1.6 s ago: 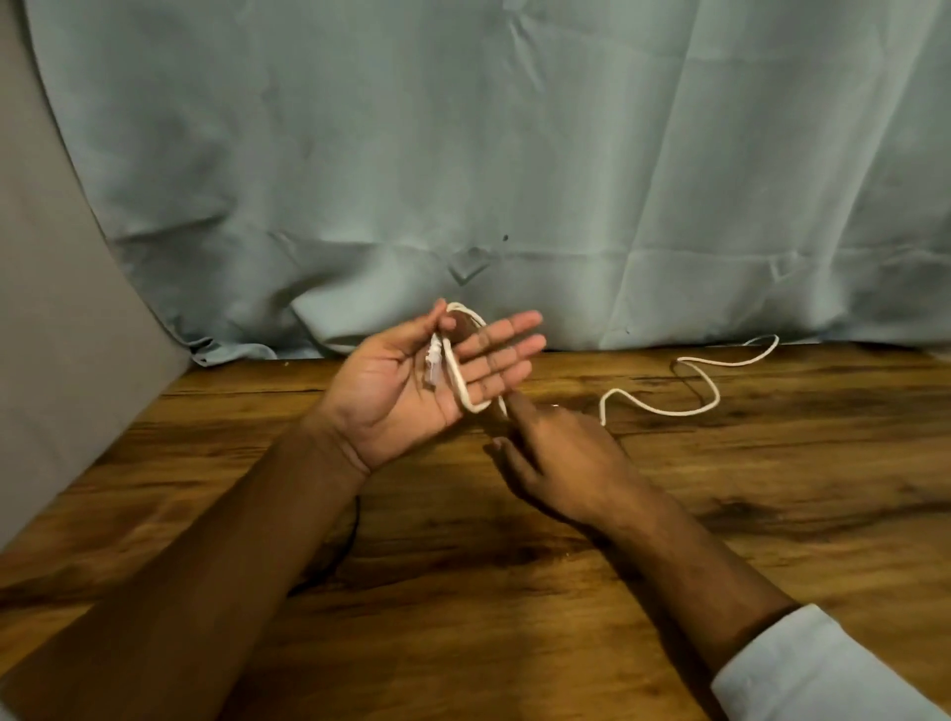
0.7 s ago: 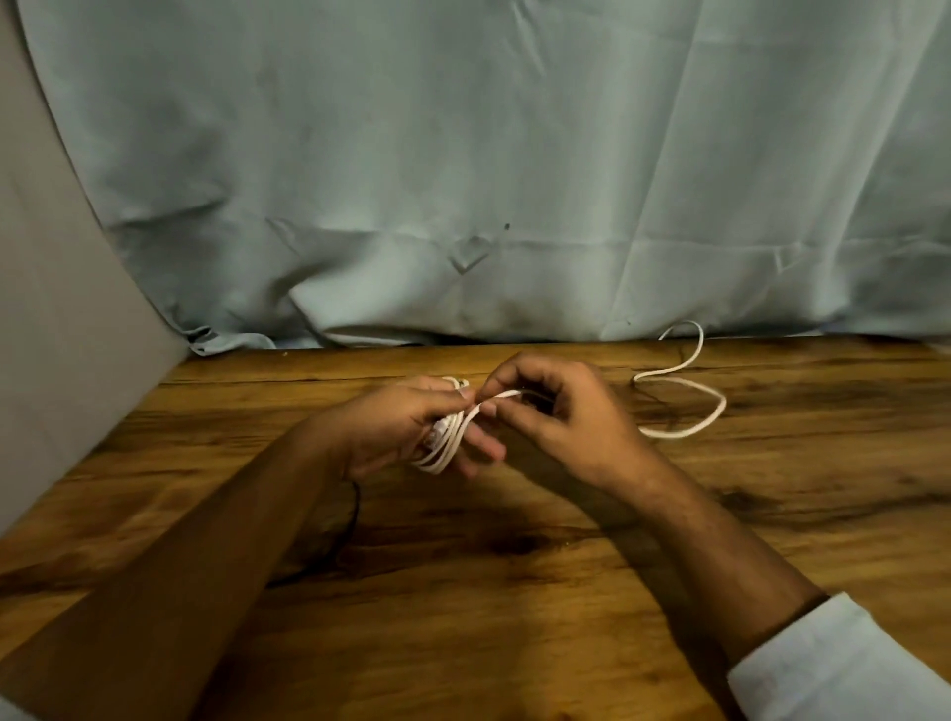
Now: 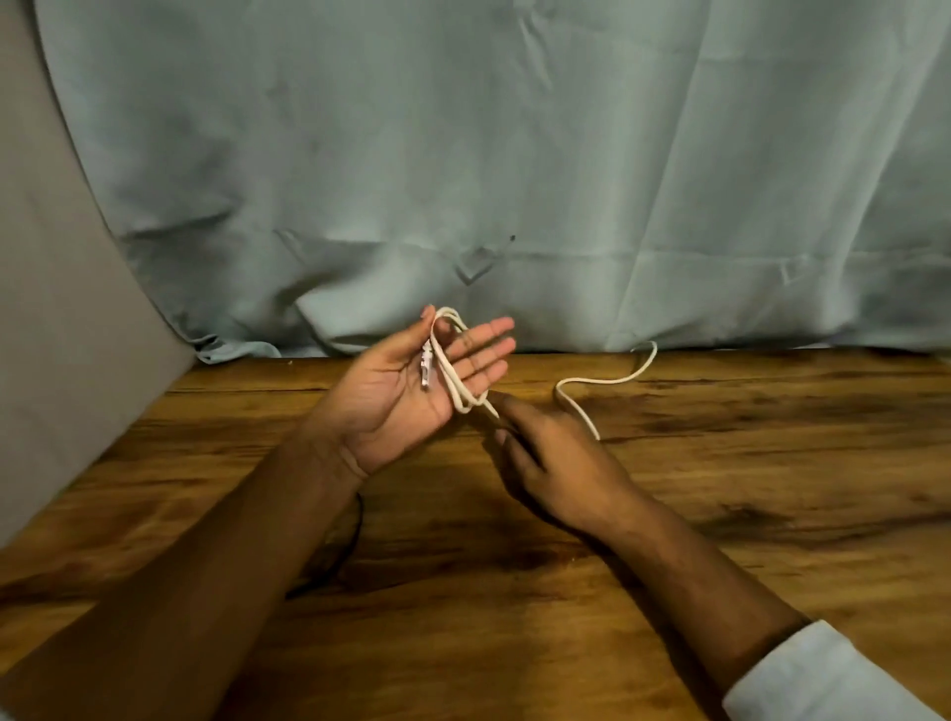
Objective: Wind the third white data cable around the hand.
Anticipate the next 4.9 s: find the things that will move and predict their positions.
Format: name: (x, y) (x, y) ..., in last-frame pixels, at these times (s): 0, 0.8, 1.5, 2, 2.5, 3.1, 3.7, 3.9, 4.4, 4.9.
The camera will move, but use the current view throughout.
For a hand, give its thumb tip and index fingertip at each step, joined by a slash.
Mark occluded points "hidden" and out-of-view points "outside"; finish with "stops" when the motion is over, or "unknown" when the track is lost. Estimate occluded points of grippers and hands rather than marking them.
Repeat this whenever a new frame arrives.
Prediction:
white data cable: (453, 379) (464, 444) (473, 387) (460, 402) (462, 431) (479, 406) (439, 344) (432, 352) (452, 425) (452, 440)
left hand: (451, 310)/(463, 333) (497, 414)/(498, 452) (472, 325)/(488, 349) (472, 357)/(495, 376) (495, 399)/(500, 434) (463, 359)/(466, 380) (415, 283)/(428, 296) (422, 295)/(438, 309) (472, 373)/(486, 397) (482, 371)/(489, 437)
right hand: (498, 437)/(483, 422) (489, 431)/(498, 425) (504, 413)/(492, 433) (479, 450)/(475, 446) (526, 397)/(506, 378) (545, 379)/(524, 354) (484, 402)/(461, 424) (463, 422)/(458, 442) (475, 431)/(480, 413) (492, 412)/(480, 384)

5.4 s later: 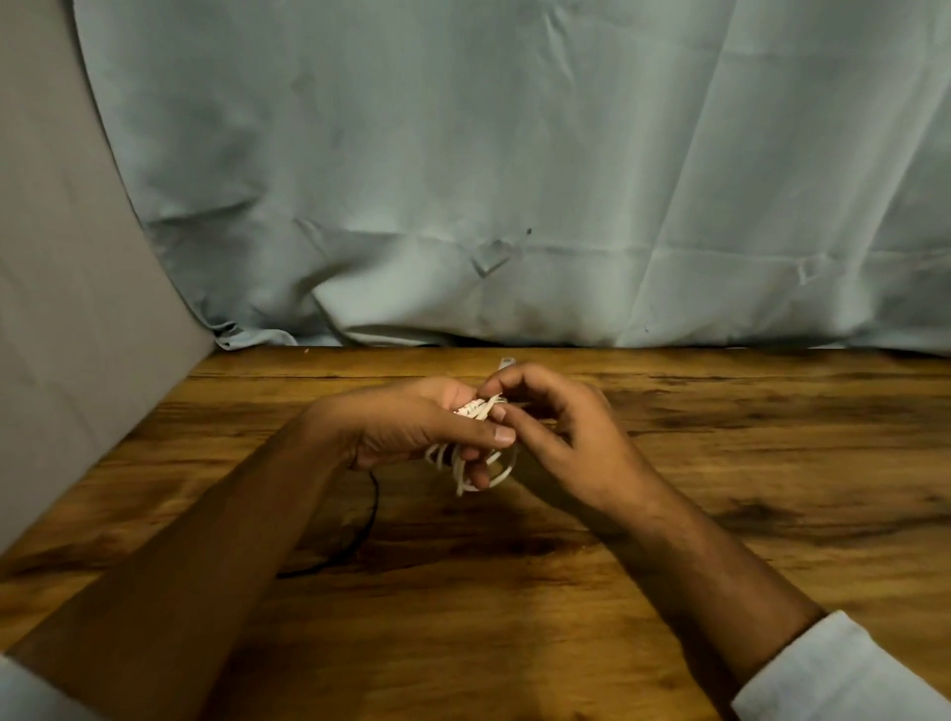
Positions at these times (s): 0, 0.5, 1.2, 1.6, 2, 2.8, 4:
white data cable: (475, 439) (493, 440) (511, 421) (514, 408) (516, 421) (507, 415) (460, 437)
left hand: (510, 438)/(508, 447) (514, 383)/(497, 415) (513, 389)/(510, 397) (510, 367)/(520, 378) (524, 362)/(533, 393) (502, 377)/(513, 378) (468, 386)/(458, 421)
right hand: (501, 404)/(487, 393) (504, 404)/(496, 355) (528, 382)/(519, 372) (527, 368)/(509, 363) (547, 357)/(529, 371) (516, 387)/(512, 391) (475, 403)/(476, 406)

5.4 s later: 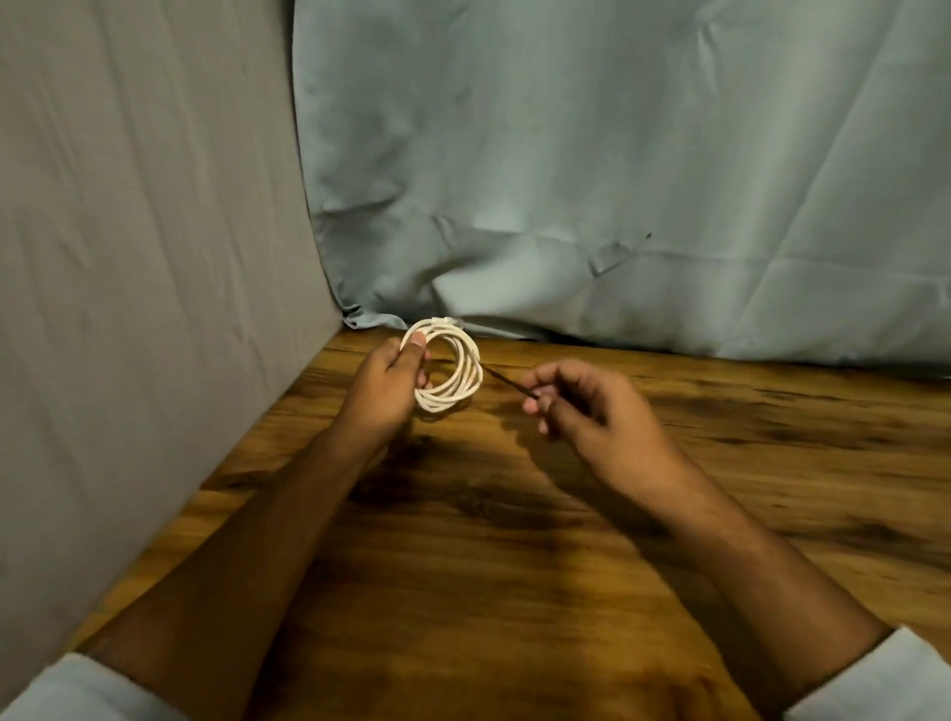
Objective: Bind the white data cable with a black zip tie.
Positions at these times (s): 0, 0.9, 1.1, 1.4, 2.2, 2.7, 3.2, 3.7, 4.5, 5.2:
white data cable: (444, 364) (605, 376) (600, 378) (619, 371) (604, 370) (569, 391) (564, 396) (563, 395) (595, 391) (596, 394)
black zip tie: (516, 387) (602, 383) (604, 383) (602, 389) (584, 367) (635, 341) (625, 349) (621, 360) (594, 426) (596, 431)
left hand: (418, 331)/(431, 360) (593, 362)/(588, 378) (591, 361)/(590, 377) (604, 369)/(603, 382) (593, 366)/(597, 361) (559, 366)/(555, 372) (557, 365)/(552, 367) (557, 365)/(553, 371) (586, 385)/(578, 382) (587, 388)/(583, 385)
right hand: (542, 397)/(519, 387) (608, 377)/(607, 386) (610, 381)/(603, 382) (604, 383)/(602, 390) (596, 380)/(592, 385) (633, 343)/(621, 337) (726, 292)/(702, 276) (689, 304)/(684, 286) (612, 373)/(611, 365) (613, 377)/(610, 373)

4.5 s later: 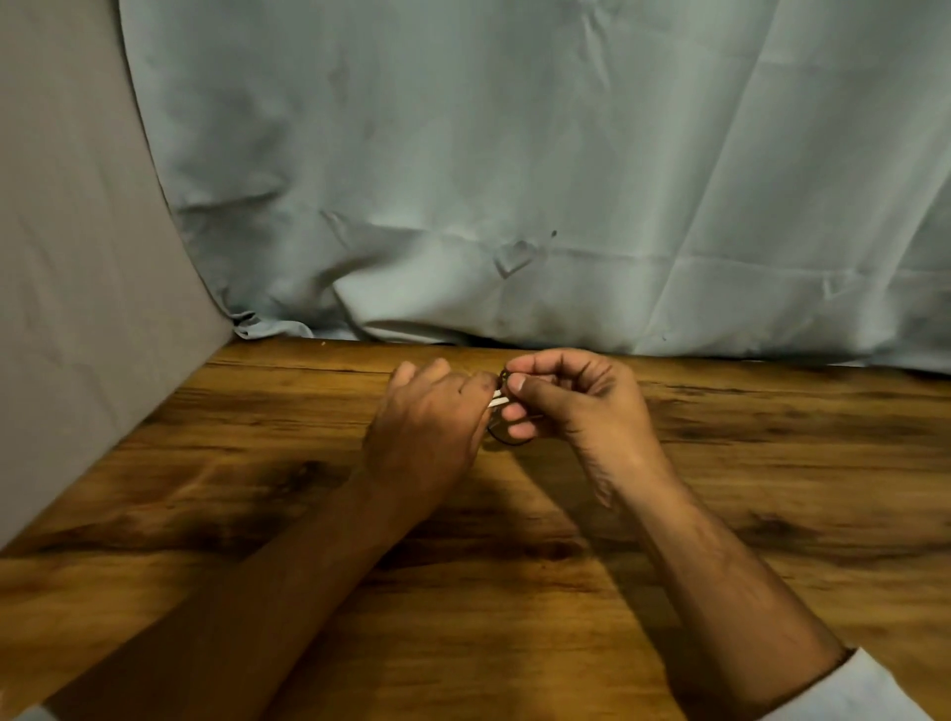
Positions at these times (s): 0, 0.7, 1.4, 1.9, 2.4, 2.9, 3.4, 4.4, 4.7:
white data cable: (496, 401) (498, 405) (501, 412) (513, 430) (549, 467) (516, 450) (554, 483) (514, 447) (522, 453)
black zip tie: (502, 437) (504, 442) (519, 451) (546, 403) (582, 404) (530, 383) (584, 388) (529, 392) (547, 378)
left hand: (486, 396)/(480, 392) (488, 399)/(484, 395) (490, 408)/(488, 402) (499, 419)/(500, 404) (543, 443)/(554, 431) (505, 419)/(506, 422) (555, 442)/(570, 408) (510, 415)/(523, 351) (517, 419)/(538, 387)
right hand: (510, 383)/(508, 373) (512, 387)/(507, 383) (507, 393)/(502, 383) (541, 364)/(549, 363) (598, 352)/(605, 350) (548, 321)/(552, 320) (604, 316)/(606, 316) (557, 311)/(556, 309) (587, 277)/(583, 276)

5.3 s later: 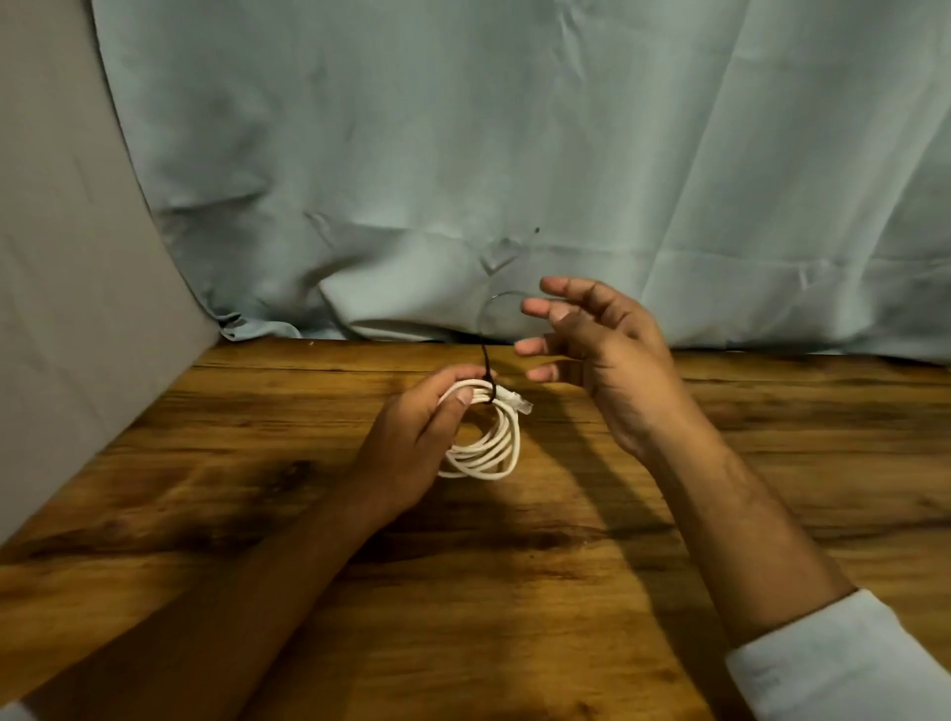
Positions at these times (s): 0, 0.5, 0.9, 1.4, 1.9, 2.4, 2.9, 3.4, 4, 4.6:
white data cable: (483, 431) (481, 426) (489, 435) (510, 448) (496, 458) (510, 465) (519, 462) (483, 439) (475, 430) (476, 440)
black zip tie: (484, 339) (483, 327) (497, 370) (535, 338) (512, 378) (526, 349) (526, 373) (493, 399) (486, 408) (487, 432)
left hand: (463, 389)/(488, 373) (453, 383)/(481, 370) (473, 390)/(500, 379) (502, 402)/(524, 402) (490, 392)/(515, 403) (513, 408)/(522, 431) (536, 440)/(534, 408) (488, 407)/(493, 403) (482, 394)/(491, 397) (471, 401)/(480, 407)
right hand: (554, 310)/(545, 285) (591, 318)/(642, 275) (500, 375)/(496, 372) (522, 363)/(524, 373) (506, 366)/(507, 374) (511, 389)/(517, 388) (520, 419)/(518, 405) (501, 433)/(498, 387) (492, 402)/(486, 378) (489, 407)/(474, 402)

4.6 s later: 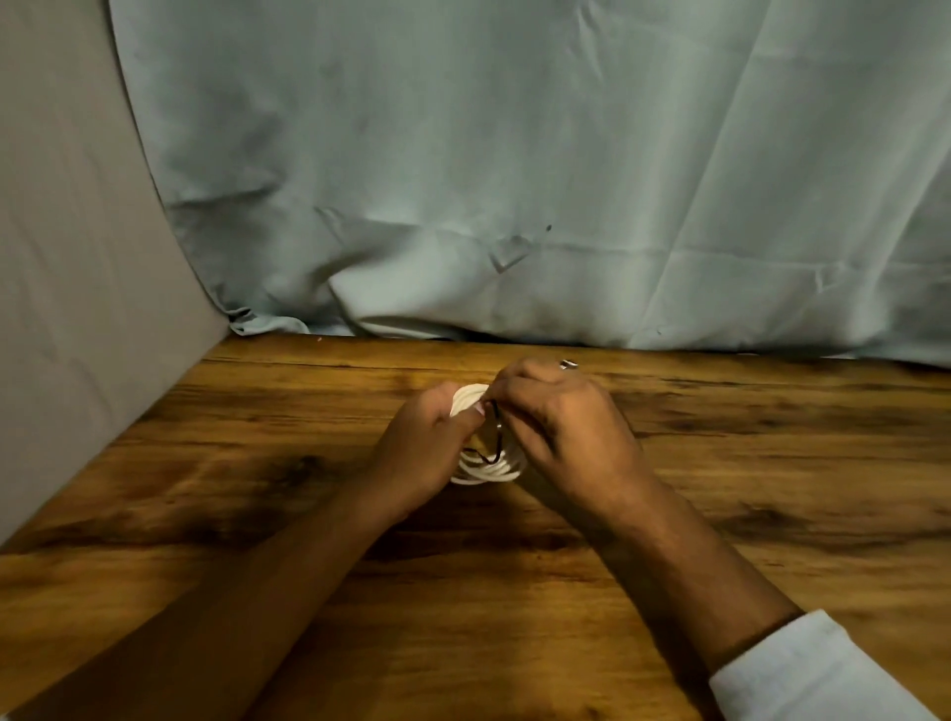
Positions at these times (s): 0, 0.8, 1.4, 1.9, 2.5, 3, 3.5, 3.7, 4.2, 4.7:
white data cable: (484, 439) (526, 460) (490, 443) (482, 446) (518, 459) (529, 467) (509, 444) (488, 437) (478, 448) (493, 449)
black zip tie: (496, 431) (537, 424) (493, 420) (494, 428) (531, 397) (538, 429) (515, 406) (488, 404) (490, 427) (497, 405)
left hand: (479, 399)/(488, 405) (533, 427)/(533, 403) (494, 409)/(506, 414) (479, 420)/(486, 426) (513, 426)/(510, 408) (531, 433)/(532, 417) (503, 410)/(510, 411) (482, 400)/(493, 403) (482, 421)/(494, 427) (494, 410)/(507, 413)
right hand: (498, 406)/(483, 400) (518, 423)/(512, 418) (508, 432)/(498, 394) (499, 417)/(491, 405) (521, 392)/(527, 412) (525, 433)/(519, 443) (533, 399)/(515, 406) (521, 403)/(525, 379) (502, 434)/(491, 420) (512, 393)/(509, 397)

